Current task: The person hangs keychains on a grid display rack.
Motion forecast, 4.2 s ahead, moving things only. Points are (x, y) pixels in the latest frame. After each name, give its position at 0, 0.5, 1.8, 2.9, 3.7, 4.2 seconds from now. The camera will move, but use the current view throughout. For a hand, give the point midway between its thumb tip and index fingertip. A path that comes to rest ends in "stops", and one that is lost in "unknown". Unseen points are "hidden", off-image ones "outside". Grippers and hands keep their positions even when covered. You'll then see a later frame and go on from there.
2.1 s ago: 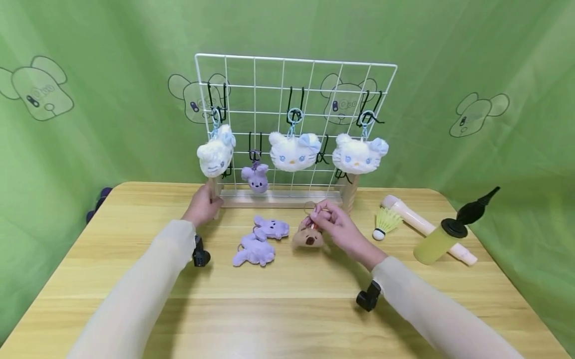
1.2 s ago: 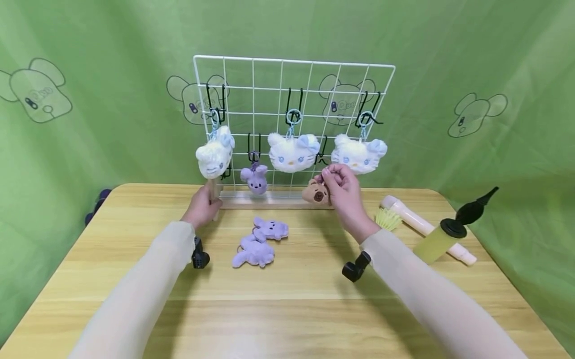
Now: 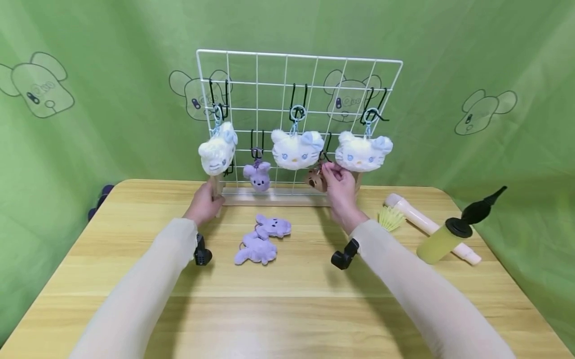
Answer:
purple bunny plush keychain: (275, 227) (275, 227) (269, 228) (282, 233) (281, 232) (249, 218)
right hand: (337, 166) (341, 186) (279, 227) (283, 223) (277, 208) (267, 191)

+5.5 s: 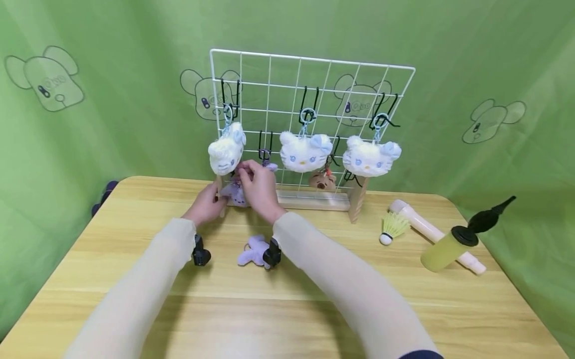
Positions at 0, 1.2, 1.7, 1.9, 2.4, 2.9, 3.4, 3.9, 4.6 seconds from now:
purple bunny plush keychain: (254, 251) (254, 251) (255, 259) (256, 258) (258, 256) (255, 256) (273, 246) (298, 263) (351, 223)
right hand: (254, 169) (261, 191) (263, 256) (267, 257) (270, 254) (269, 254) (277, 241) (308, 233) (374, 197)

